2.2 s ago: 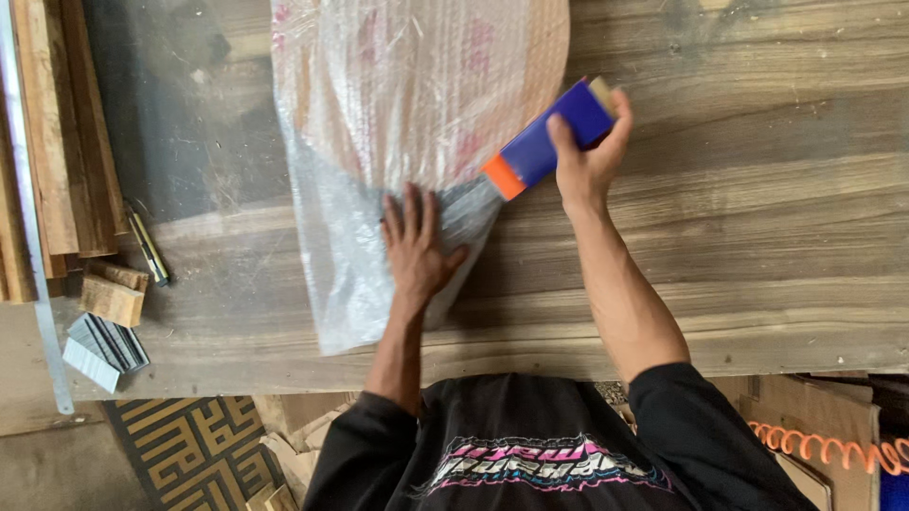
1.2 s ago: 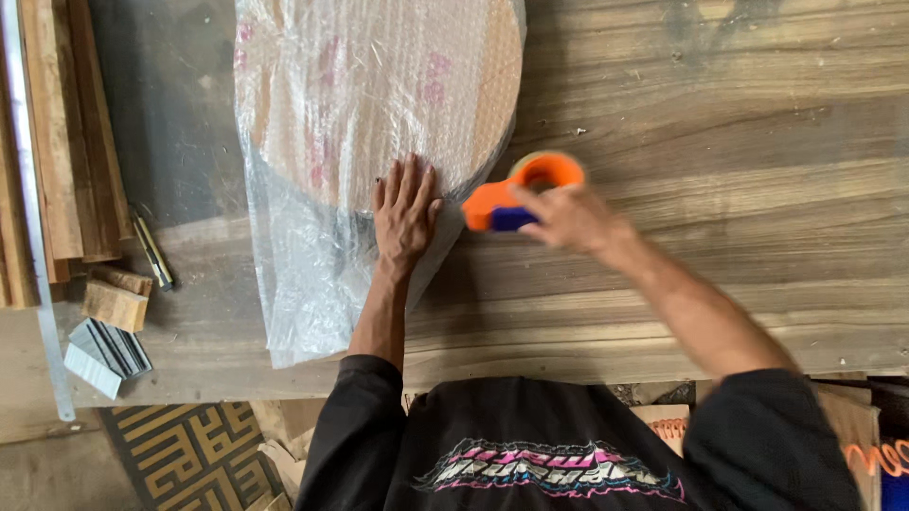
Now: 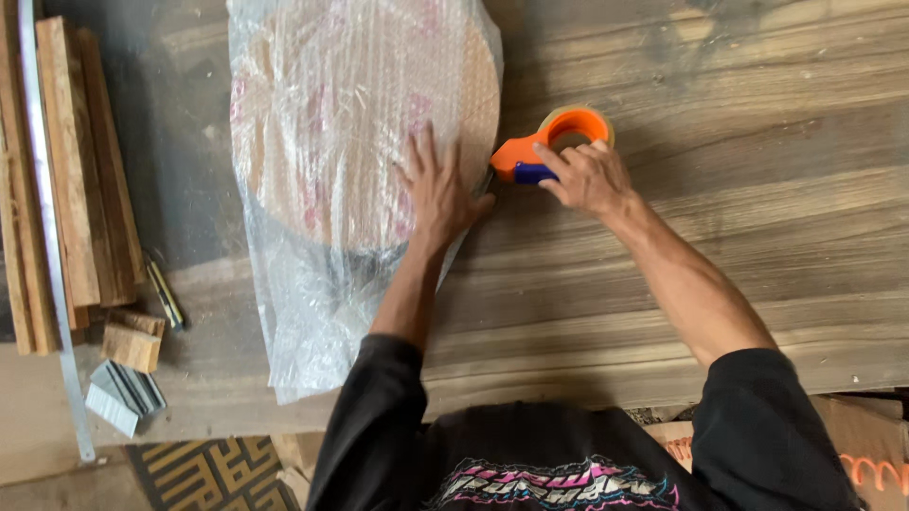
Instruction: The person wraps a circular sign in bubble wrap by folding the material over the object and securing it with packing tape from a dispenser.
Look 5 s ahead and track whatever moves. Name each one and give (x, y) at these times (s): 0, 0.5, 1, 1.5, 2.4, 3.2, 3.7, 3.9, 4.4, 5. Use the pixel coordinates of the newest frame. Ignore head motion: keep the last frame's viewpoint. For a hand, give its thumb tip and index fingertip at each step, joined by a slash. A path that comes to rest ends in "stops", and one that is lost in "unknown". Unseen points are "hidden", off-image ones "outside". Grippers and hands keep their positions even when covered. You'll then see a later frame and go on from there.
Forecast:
round sign in bubble wrap: (364, 142) (362, 138) (360, 140) (356, 137) (353, 138) (359, 133) (426, 127) (427, 126) (435, 173) (445, 187)
orange and blue tape dispenser: (551, 148) (558, 144) (577, 114) (568, 132) (605, 139) stops
left hand: (491, 204)/(453, 144) (471, 187)/(472, 119) (476, 187)/(468, 125) (504, 134)/(500, 133) (502, 116)/(478, 87) (313, 206)/(292, 222) (444, 228)/(406, 240) (445, 245)/(394, 250) (439, 310)/(421, 307) (464, 353)/(458, 349)
right hand: (545, 184)/(536, 147) (559, 179)/(552, 147) (572, 147)/(566, 116) (542, 157)/(549, 128) (477, 157)/(510, 123) (418, 200)/(465, 136) (434, 250)/(427, 217) (434, 277)/(435, 232) (446, 351)/(446, 313) (492, 382)/(480, 348)

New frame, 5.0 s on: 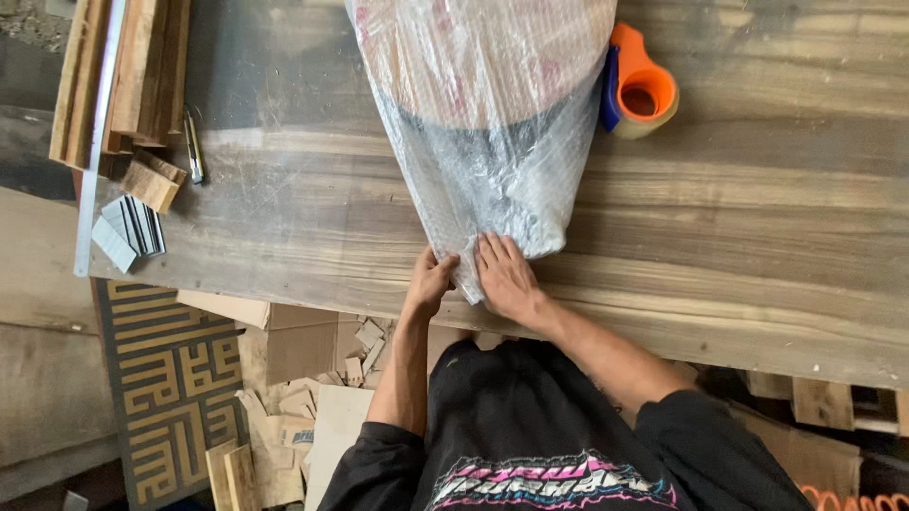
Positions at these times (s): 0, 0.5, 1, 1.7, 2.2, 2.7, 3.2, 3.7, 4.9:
round sign in bubble wrap: (483, 85) (495, 114) (493, 100) (493, 91) (492, 78) (491, 28) (495, 79) (498, 109) (500, 103)
orange and blue tape dispenser: (636, 85) (636, 85) (636, 85) (636, 85) (636, 85) (629, 114) (632, 204) (592, 226) (580, 244)
left hand: (460, 254)/(455, 252) (480, 246)/(477, 210) (537, 243)/(533, 216) (550, 230)/(526, 197) (551, 237)/(540, 197) (546, 235)/(540, 208) (546, 236)/(543, 232) (525, 240)/(540, 227) (532, 251)/(544, 231)
right hand: (479, 284)/(476, 248) (514, 248)/(505, 240) (535, 210)/(531, 201) (550, 227)/(545, 221) (601, 143)/(626, 117) (599, 143)/(627, 124) (673, 214)/(648, 202) (586, 218)/(598, 208) (580, 247)/(583, 224)

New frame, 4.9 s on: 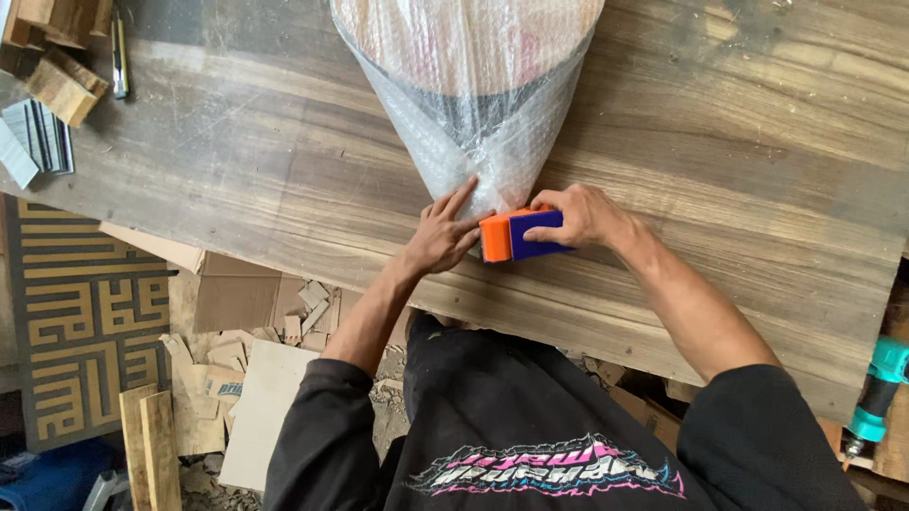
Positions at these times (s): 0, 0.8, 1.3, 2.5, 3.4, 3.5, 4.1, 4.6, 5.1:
round sign in bubble wrap: (469, 68) (477, 70) (491, 55) (487, 59) (502, 68) (505, 70) (498, 79) (555, 118) (555, 118)
orange and blue tape dispenser: (528, 233) (621, 216) (626, 216) (659, 196) (662, 207) (662, 207) (650, 194) (637, 275) (601, 328)
left hand: (479, 233)/(495, 214) (486, 237)/(508, 211) (535, 217)/(525, 209) (522, 228)/(531, 175) (511, 230)/(467, 213) (517, 242)/(469, 213) (507, 249)/(472, 229) (578, 261)/(583, 199) (551, 312)/(556, 303)
right hand: (527, 236)/(535, 213) (616, 223)/(630, 198) (586, 231)/(617, 218) (590, 211)/(614, 202) (551, 189)/(532, 190) (566, 188)/(531, 185) (610, 211)/(657, 192) (609, 303)/(631, 293) (586, 357)/(609, 333)

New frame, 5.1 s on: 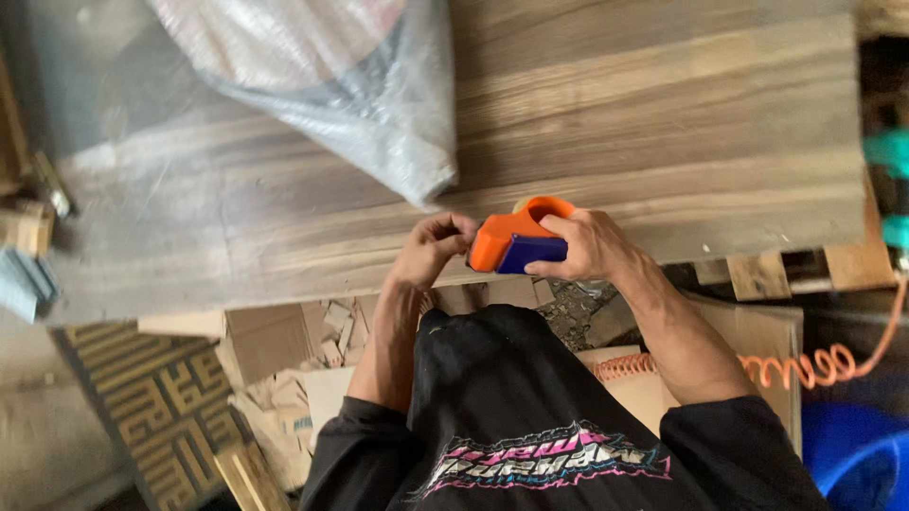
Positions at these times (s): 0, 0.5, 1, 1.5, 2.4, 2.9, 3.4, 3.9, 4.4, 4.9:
round sign in bubble wrap: (330, 60) (330, 60) (330, 60) (330, 60) (308, 21) outside outside outside outside outside
orange and blue tape dispenser: (523, 238) (553, 181) (531, 138) (523, 134) (530, 135) (527, 131) (538, 115) (522, 117) (522, 117) (533, 115)
left hand: (474, 243)/(476, 233) (391, 245)/(394, 234) (406, 194)/(404, 189) (418, 198)/(426, 208) (468, 155)/(458, 135) (462, 150)/(462, 150) (443, 127)/(444, 93) (398, 166)/(401, 129) (359, 114)/(341, 81) (405, 144)/(390, 129)
right hand: (527, 272)/(547, 241) (553, 216)/(578, 189) (526, 175)/(544, 153) (517, 174)/(537, 153) (514, 174)/(537, 155) (497, 156)/(537, 143) (503, 138)/(537, 128) (397, 170)/(448, 129) (394, 174)/(437, 130) (494, 139)/(526, 107)

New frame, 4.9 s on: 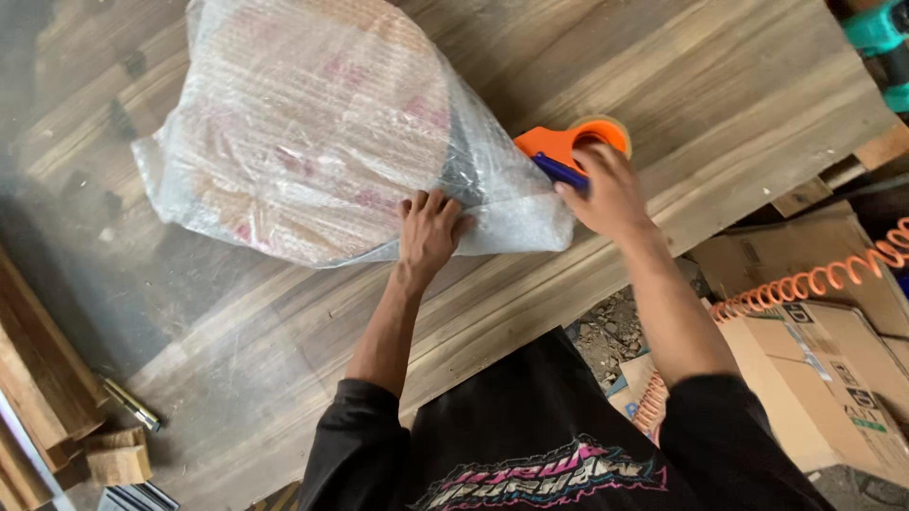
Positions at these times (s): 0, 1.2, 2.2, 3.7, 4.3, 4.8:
round sign in bubble wrap: (330, 139) (335, 169) (335, 169) (331, 156) stops
orange and blue tape dispenser: (575, 153) (475, 280) (526, 226) (508, 220) (507, 207) (544, 200)
left hand: (473, 223)/(454, 216) (421, 289)/(428, 284) (315, 287)/(304, 283) (367, 247)/(352, 243) (437, 207)/(418, 170) (462, 213)/(416, 167)
right hand: (556, 188)/(572, 151) (468, 287)/(466, 260) (494, 247)/(522, 200) (474, 224)/(513, 211) (466, 204)/(507, 186) (514, 198)/(551, 188)

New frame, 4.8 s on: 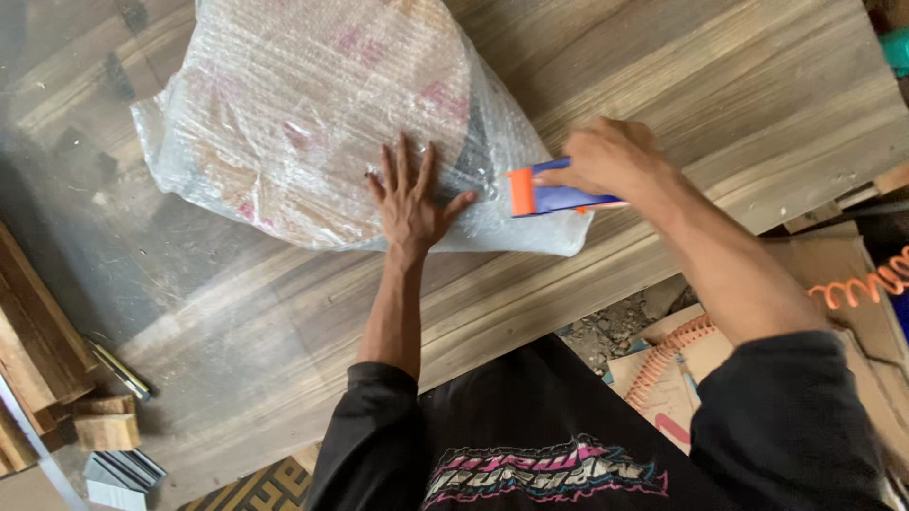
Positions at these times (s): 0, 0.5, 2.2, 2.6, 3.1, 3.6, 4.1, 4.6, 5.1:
round sign in bubble wrap: (341, 131) (339, 120) (343, 105) (346, 99) (338, 100) (346, 120) (352, 125) (332, 78) (323, 61)
orange and blue tape dispenser: (568, 186) (628, 173) (655, 159) (645, 127) (645, 127) (659, 127) (650, 127) stops
left hand: (479, 196)/(431, 143) (477, 187)/(426, 137) (578, 181)/(569, 169) (609, 221)/(590, 206) (599, 211)/(586, 210) (410, 204)/(375, 175) (300, 226)/(272, 199) (342, 202)/(299, 181) (227, 135)/(177, 118)
right hand: (537, 182)/(576, 174) (617, 166)/(648, 156) (621, 163)/(635, 147) (626, 148)/(646, 117) (622, 147)/(647, 114) (578, 173)/(611, 131) (422, 249)/(437, 197) (442, 157)/(434, 89) (339, 200)/(349, 145)

